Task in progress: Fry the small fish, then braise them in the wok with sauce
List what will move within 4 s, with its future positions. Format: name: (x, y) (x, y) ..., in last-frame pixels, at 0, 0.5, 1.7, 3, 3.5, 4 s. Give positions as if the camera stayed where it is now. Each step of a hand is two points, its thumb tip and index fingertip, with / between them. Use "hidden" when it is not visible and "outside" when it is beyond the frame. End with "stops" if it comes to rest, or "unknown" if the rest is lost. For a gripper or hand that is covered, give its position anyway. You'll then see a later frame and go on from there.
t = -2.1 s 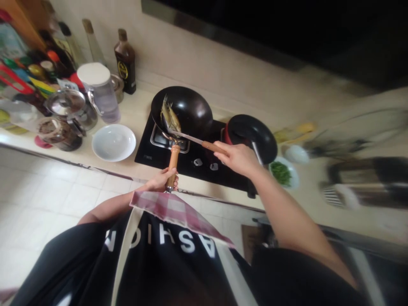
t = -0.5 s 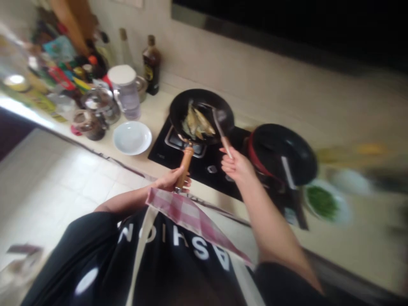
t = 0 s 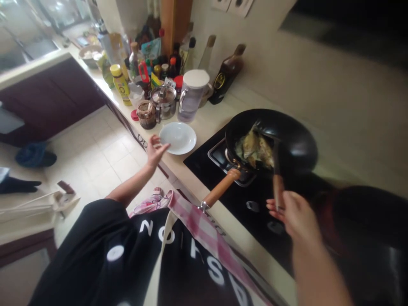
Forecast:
metal spatula with wooden handle: (277, 174) hidden (281, 162) stops
jar of dark sauce: (147, 114) (148, 112) (179, 125) (220, 136) (220, 130) (209, 123)
small spoon: hidden (146, 105) (182, 105) (247, 136) (297, 133) (289, 136)
left hand: (169, 145)/(156, 136) (157, 123)/(137, 105) (177, 142)/(182, 111) (205, 153)/(218, 121) (206, 150)/(217, 116) (196, 145)/(203, 111)
right hand: (279, 189)/(278, 194) (215, 139)/(218, 137) (193, 126)/(187, 132) (254, 149)/(255, 155) (308, 146)/(305, 147) (303, 150)/(299, 150)

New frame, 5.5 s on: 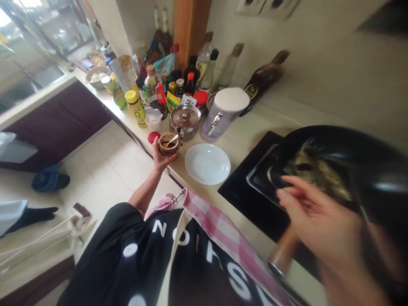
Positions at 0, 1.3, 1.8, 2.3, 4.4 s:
jar of dark sauce: (168, 145) hidden (177, 141) stops
small spoon: (173, 139) hidden (183, 134) hidden hidden
yellow flip-top seasoning bottle: (136, 109) hidden (142, 145) (173, 157) (246, 133)
right hand: (278, 191)/(278, 177) (143, 117)/(155, 104) (135, 131)/(143, 131) (167, 144)/(178, 139) outside

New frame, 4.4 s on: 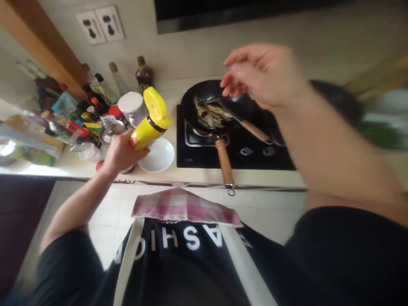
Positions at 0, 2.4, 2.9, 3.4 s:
yellow flip-top seasoning bottle: (148, 128) hidden hidden (198, 73)
right hand: (220, 72)/(224, 68) (302, 141)/(297, 140) (305, 142)/(298, 141) (296, 131)/(292, 132)

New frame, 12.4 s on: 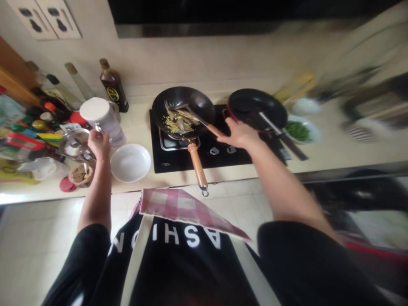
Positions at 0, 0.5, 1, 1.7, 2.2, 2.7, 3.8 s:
metal spatula with wooden handle: (203, 122) (202, 125) (210, 131) (231, 121) (241, 135) (235, 139) (237, 140)
clear water pitcher with white lid: (103, 121) (101, 121) (114, 118) (136, 114) (140, 114) hidden (139, 111)
left hand: (106, 135)/(103, 136) (97, 123)/(100, 130) unknown
right hand: (216, 136)/(224, 120) (209, 134)/(211, 132) (228, 146)/(226, 136) (242, 145)/(244, 132) (249, 158)/(251, 145) (246, 163)/(245, 150) (247, 164)/(247, 152)

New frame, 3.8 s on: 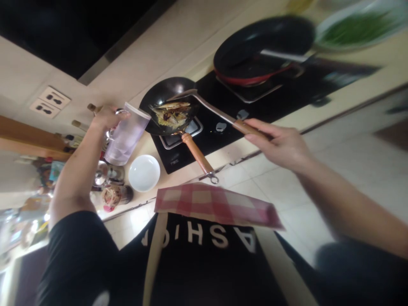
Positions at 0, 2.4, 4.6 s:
metal spatula with wooden handle: (223, 115) (198, 104) (207, 84)
clear water pitcher with white lid: (127, 133) (106, 141) (113, 150)
left hand: (128, 116)/(123, 119) (102, 142)/(102, 147) (203, 158)/(198, 160)
right hand: (246, 135)/(245, 121) (214, 113)/(212, 108) (208, 72)/(220, 67)

